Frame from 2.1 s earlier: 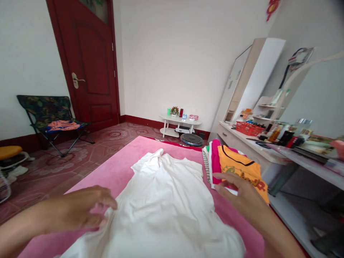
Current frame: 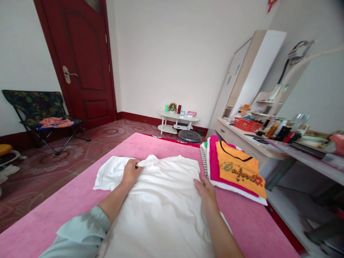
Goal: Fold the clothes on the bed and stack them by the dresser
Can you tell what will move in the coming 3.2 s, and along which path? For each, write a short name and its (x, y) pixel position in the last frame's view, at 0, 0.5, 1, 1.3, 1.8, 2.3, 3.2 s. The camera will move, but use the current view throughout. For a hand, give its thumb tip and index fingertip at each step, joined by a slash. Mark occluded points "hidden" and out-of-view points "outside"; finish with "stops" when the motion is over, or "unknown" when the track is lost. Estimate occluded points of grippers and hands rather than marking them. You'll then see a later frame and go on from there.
white T-shirt: (162, 204) (149, 211) (153, 212) (153, 213) (171, 211) (161, 213) (156, 228)
left hand: (141, 165)/(141, 165) (139, 165)/(140, 165) (140, 164)/(141, 165) (140, 164)/(141, 164) (140, 164)/(141, 165) (140, 165)/(142, 165) (122, 176)/(122, 175)
right hand: (195, 178)/(200, 172) (159, 211)/(153, 205) (184, 187)/(181, 189) (179, 190)/(180, 193) (242, 168)/(247, 170) (198, 169)/(195, 166) (211, 191)/(215, 194)

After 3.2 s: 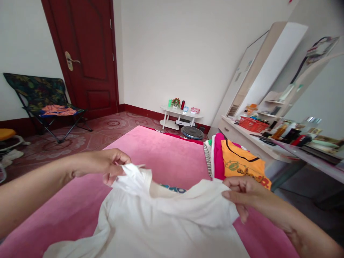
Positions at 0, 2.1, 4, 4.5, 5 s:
white T-shirt: (167, 226) (166, 186) (168, 185) (168, 199) (168, 198)
left hand: (127, 168)/(126, 167) (149, 133)/(148, 127) (77, 203)/(101, 197) unknown
right hand: (222, 191)/(225, 194) (199, 144)/(201, 139) (253, 240)/(244, 217) outside unknown

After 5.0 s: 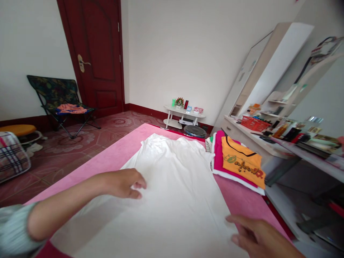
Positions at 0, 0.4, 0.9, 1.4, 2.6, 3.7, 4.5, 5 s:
white T-shirt: (169, 190) (169, 190) (169, 190) (169, 190) (162, 187) (175, 179) (172, 177) (169, 178)
left hand: (139, 198)/(146, 191) (177, 173)/(178, 163) (177, 172)/(177, 162) (176, 172)/(176, 164) (170, 165)/(180, 171) (173, 152)/(170, 146) stops

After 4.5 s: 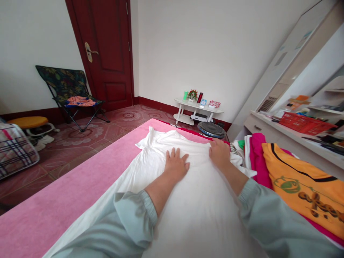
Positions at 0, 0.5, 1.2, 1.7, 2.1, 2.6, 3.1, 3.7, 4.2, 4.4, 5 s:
white T-shirt: (185, 197) (181, 200) (174, 199) (172, 200) (174, 201) (178, 201) stops
left hand: (189, 163)/(188, 154) (189, 162)/(187, 153) (158, 140)/(159, 138) (160, 138)/(161, 133) (169, 134)/(169, 128) (190, 148)/(185, 140) (178, 151)/(172, 144) unknown
right hand: (213, 149)/(210, 145) (196, 166)/(197, 157) (196, 168)/(198, 160) (196, 167)/(198, 159) (196, 167)/(198, 159) (196, 166)/(202, 157) (208, 166)/(211, 162) (210, 166)/(218, 161) (194, 150)/(191, 149) (187, 149)/(186, 147) (207, 154)/(215, 151)

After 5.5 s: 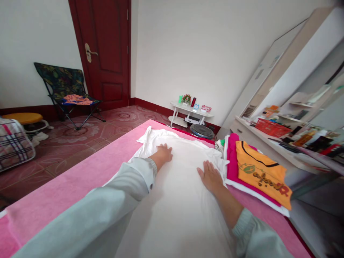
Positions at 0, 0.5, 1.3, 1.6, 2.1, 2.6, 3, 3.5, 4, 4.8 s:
white T-shirt: (177, 186) (177, 186) (177, 186) (177, 186) (177, 186) (177, 186) (177, 186) (163, 182) (171, 183) (170, 196)
left hand: (174, 156)/(173, 148) (158, 166)/(152, 155) (124, 173)/(127, 162) (124, 172)/(135, 167) (124, 171)/(133, 164) (123, 171)/(134, 164) (123, 171)/(133, 165) (141, 148)/(139, 146) (164, 130)/(161, 125) (111, 201)/(110, 197)
right hand: (200, 168)/(205, 161) (203, 188)/(212, 180) (207, 220)/(206, 199) (199, 211)/(196, 193) (140, 181)/(141, 163) (180, 164)/(184, 156) (193, 166)/(195, 159) (192, 168)/(195, 161) unknown

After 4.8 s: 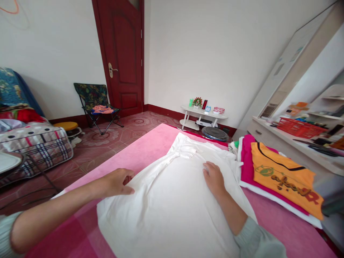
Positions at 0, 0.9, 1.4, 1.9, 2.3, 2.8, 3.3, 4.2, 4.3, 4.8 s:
white T-shirt: (183, 193) (193, 186) (198, 184) (198, 180) (198, 180) (198, 180) (196, 176) stops
left hand: (133, 190)/(132, 187) (156, 229)/(163, 219) (196, 188)/(193, 191) (186, 163)/(182, 154) (186, 163)/(182, 154) (187, 163)/(185, 155) unknown
right hand: (204, 169)/(202, 164) (196, 145)/(196, 145) (197, 154)/(197, 151) (204, 149)/(202, 151) unknown

